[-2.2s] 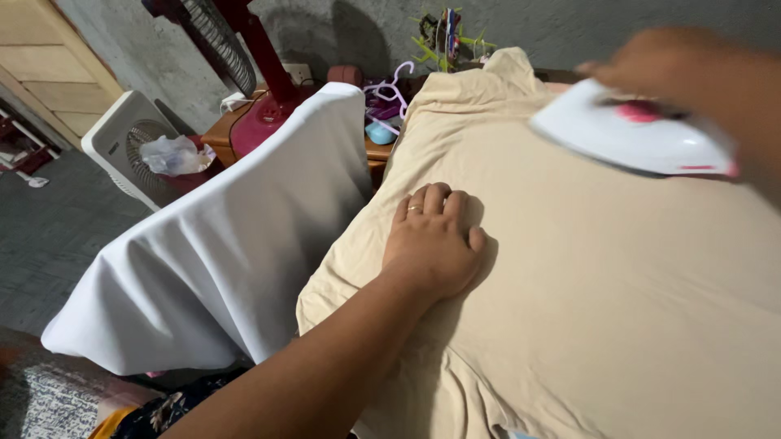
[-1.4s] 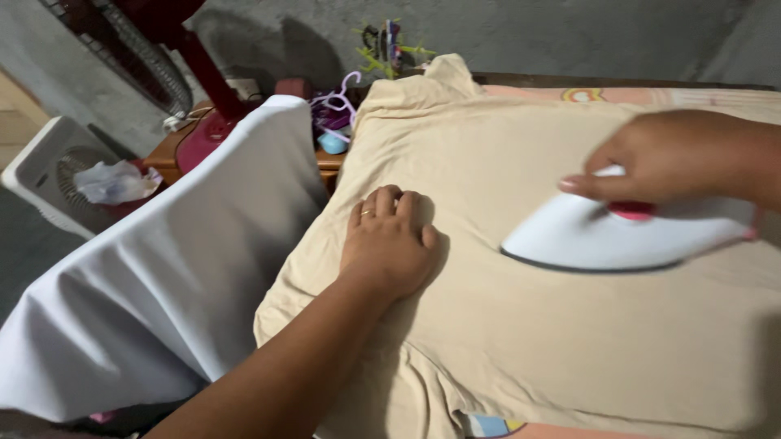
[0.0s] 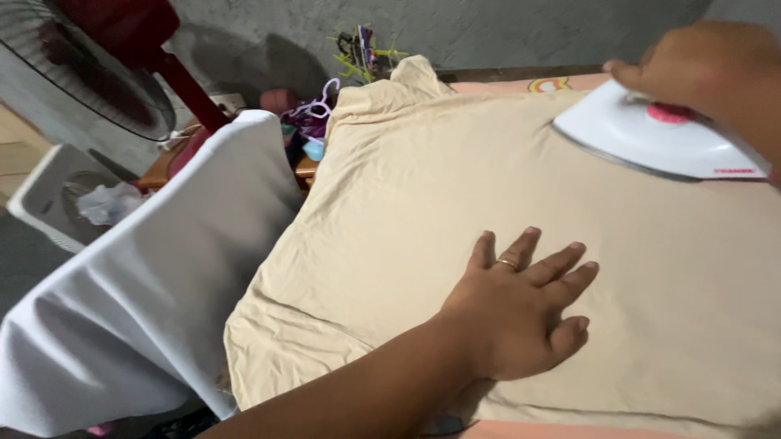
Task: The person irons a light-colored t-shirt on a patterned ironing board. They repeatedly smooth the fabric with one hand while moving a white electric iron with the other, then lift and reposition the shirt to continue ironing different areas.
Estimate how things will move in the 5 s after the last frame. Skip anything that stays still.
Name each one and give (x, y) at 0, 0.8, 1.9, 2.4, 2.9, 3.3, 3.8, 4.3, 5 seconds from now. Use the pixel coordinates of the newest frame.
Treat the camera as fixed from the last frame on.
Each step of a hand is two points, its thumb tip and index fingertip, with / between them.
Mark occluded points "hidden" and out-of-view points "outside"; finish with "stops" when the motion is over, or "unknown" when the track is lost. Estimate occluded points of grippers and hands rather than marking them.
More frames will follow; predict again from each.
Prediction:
white and pink electric iron: (661, 134) (688, 165) outside outside (614, 340) (461, 328) (499, 354) (516, 317) (363, 232)
cream t-shirt: (500, 238) (500, 238) (500, 238) (500, 238) (500, 238) (500, 238) (500, 238) (515, 238) (473, 286)
left hand: (578, 326)/(587, 266) (569, 312)/(564, 222) (525, 365)/(538, 299) (531, 370)/(546, 308) (412, 280)/(410, 232) (329, 276)/(337, 244) (322, 281)/(336, 248) (268, 258)/(282, 269) (219, 266)/(227, 249)
right hand: (621, 73)/(667, 98) (628, 125)/(666, 139) (750, 297)/outside outside (538, 275)/(592, 294) (383, 259)/(450, 290) (421, 292)/(485, 310) (444, 252)/(498, 260) (295, 182)/(352, 193)

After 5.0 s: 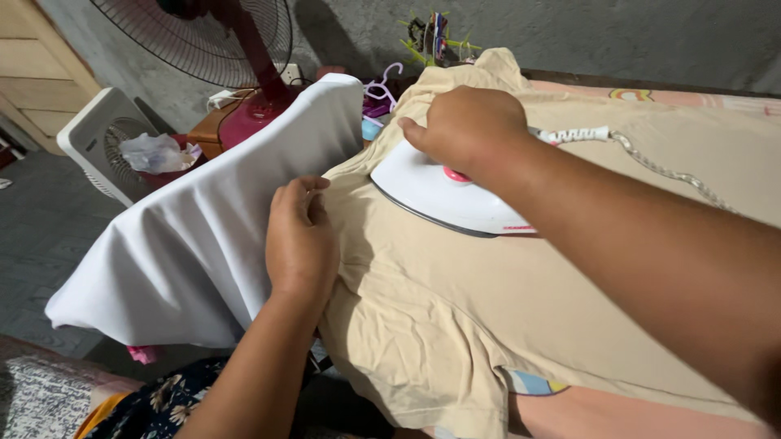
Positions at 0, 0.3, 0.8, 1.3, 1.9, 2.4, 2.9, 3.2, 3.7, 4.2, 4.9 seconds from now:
white and pink electric iron: (454, 191) (474, 176) (493, 190) (487, 246) (764, 311) (769, 356) outside (660, 223) (651, 149) outside outside
cream t-shirt: (549, 262) (544, 248) (550, 253) (557, 255) (585, 243) (596, 238) (596, 238) (596, 238) (596, 238) (596, 238) (665, 262)
left hand: (316, 199)/(324, 185) (310, 198)/(326, 189) (311, 197)/(328, 181) (313, 195)/(327, 181) (356, 201)/(369, 190) (561, 265)/(585, 231) (587, 289)/(543, 226) (582, 283)/(522, 218) (564, 286)/(533, 227) (700, 413)/(705, 339) outside/(697, 421)
right hand: (400, 131)/(449, 152) (429, 130)/(468, 138) (439, 149)/(483, 165) (417, 193)/(476, 214) (697, 237)/(740, 267) (702, 283)/(739, 308) (752, 209)/outside (614, 161)/(647, 182) (617, 79)/(658, 113) (764, 131)/outside outside

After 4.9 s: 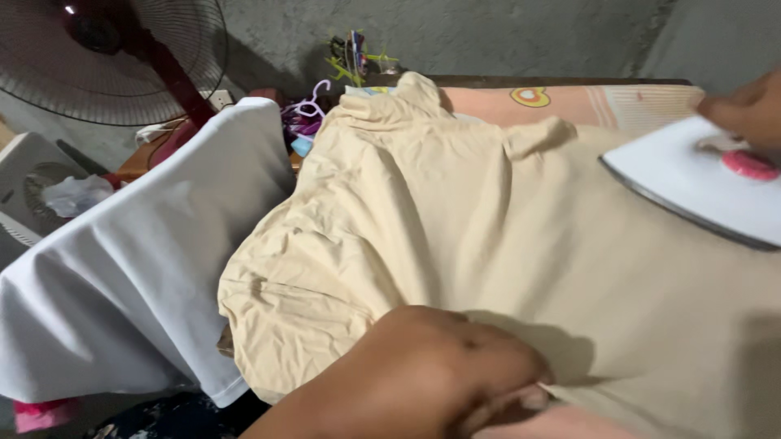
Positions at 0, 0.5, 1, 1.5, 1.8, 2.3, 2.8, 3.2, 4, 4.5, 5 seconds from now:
white and pink electric iron: (714, 183) (605, 97) (630, 96) stops
cream t-shirt: (512, 250) (464, 258) (447, 244) (493, 268) (468, 336) (473, 330) (491, 234) (506, 288) (509, 267) (514, 278) (536, 309)
left hand: (511, 405)/(531, 384) (360, 419)/(368, 387) (310, 313)/(318, 293) (187, 226)/(225, 202) (127, 294)/(206, 262) (278, 235)/(273, 231) (270, 61)/(269, 67) (340, 158)/(342, 145) outside outside (706, 185)/(746, 169)
right hand: (691, 105)/(718, 126) (549, 58)/(568, 62) (461, 96)/(466, 88) (577, 181)/(578, 157) (732, 322)/(698, 315) (547, 198)/(559, 191) (681, 96)/(685, 84) (762, 176)/(763, 182) outside outside outside

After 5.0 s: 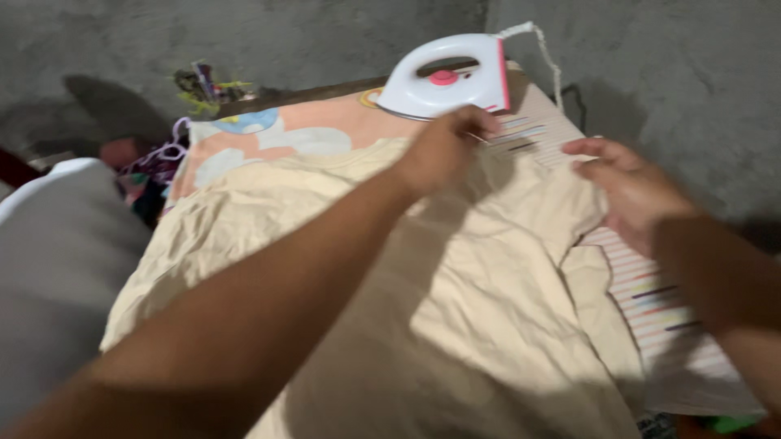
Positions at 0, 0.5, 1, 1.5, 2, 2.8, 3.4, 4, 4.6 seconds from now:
white and pink electric iron: (448, 82) (448, 82) (448, 82) (448, 82) (448, 82) (444, 77) (438, 121) (401, 157) (394, 186)
cream t-shirt: (390, 293) (434, 267) (426, 269) (390, 283) (384, 280) stops
left hand: (480, 151)/(500, 132) (402, 113)/(408, 111) (397, 109)/(393, 107) (406, 151)/(408, 136) (406, 165)/(406, 138) (372, 191)/(368, 169) (330, 223)/(321, 188) (273, 237)/(256, 205) (273, 235)/(255, 204)
right hand: (584, 172)/(571, 157) (561, 129)/(559, 88) (548, 147)/(534, 137) (499, 145)/(498, 127) (517, 129)/(513, 104) (408, 53)/(438, 66) (396, 102)/(427, 95) (375, 124)/(391, 136) (382, 161)/(397, 157)

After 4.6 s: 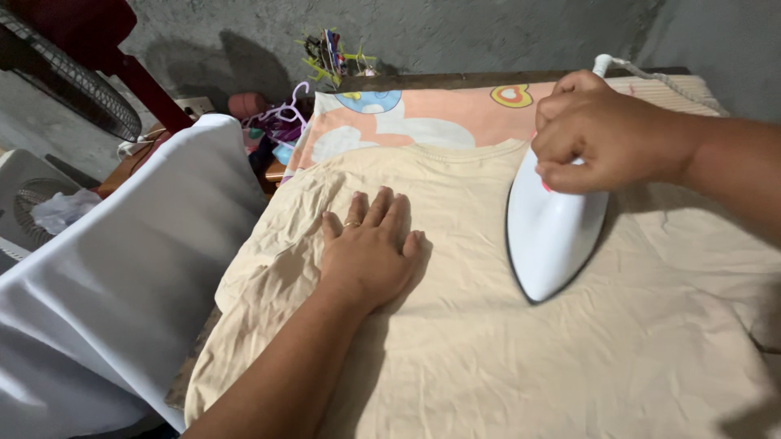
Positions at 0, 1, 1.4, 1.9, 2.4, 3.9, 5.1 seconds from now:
white and pink electric iron: (556, 213) (598, 214) (607, 187) (623, 149) (593, 155) (558, 186) (410, 170)
cream t-shirt: (482, 299) (482, 299) (482, 299) (482, 299) (482, 299) (482, 299) (463, 306)
left hand: (413, 236)/(395, 196) (412, 238)/(396, 196) (412, 237)/(396, 196) (414, 236)/(397, 195) (413, 236)/(397, 196) (413, 238)/(397, 196) (275, 169)/(266, 173)
right hand: (555, 183)/(571, 182) (598, 197)/(622, 193) (604, 163)/(628, 165) (610, 89)/(628, 112) (567, 84)/(599, 119) (539, 104)/(569, 149) (358, 128)/(413, 129)

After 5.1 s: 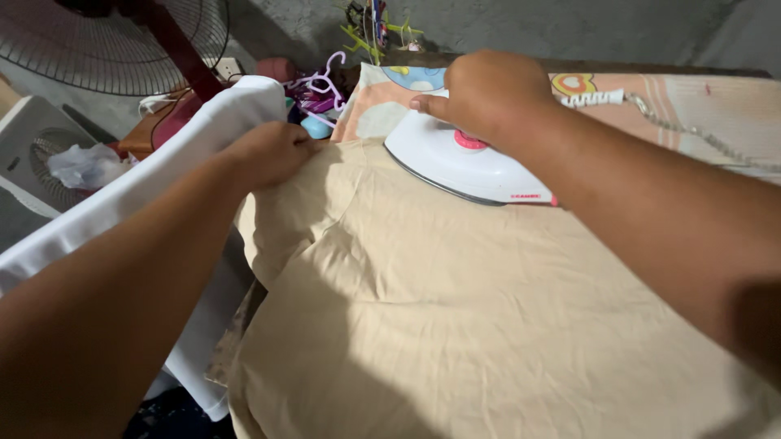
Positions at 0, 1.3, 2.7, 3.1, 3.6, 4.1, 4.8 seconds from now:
white and pink electric iron: (470, 156) (542, 237) (441, 164) (611, 172) (645, 227) (610, 230) (669, 152)
left hand: (316, 147)/(304, 151) (227, 207)/(255, 166) (374, 213)/(354, 174) (376, 215)/(363, 174) (431, 202)/(420, 161) (403, 197)/(389, 160) (402, 193)/(388, 157)
right hand: (417, 108)/(472, 113) (492, 202)/(535, 203) (387, 120)/(441, 124) (568, 120)/(604, 117) (629, 176)/(643, 185) (589, 176)/(595, 174) (672, 84)/(691, 104)

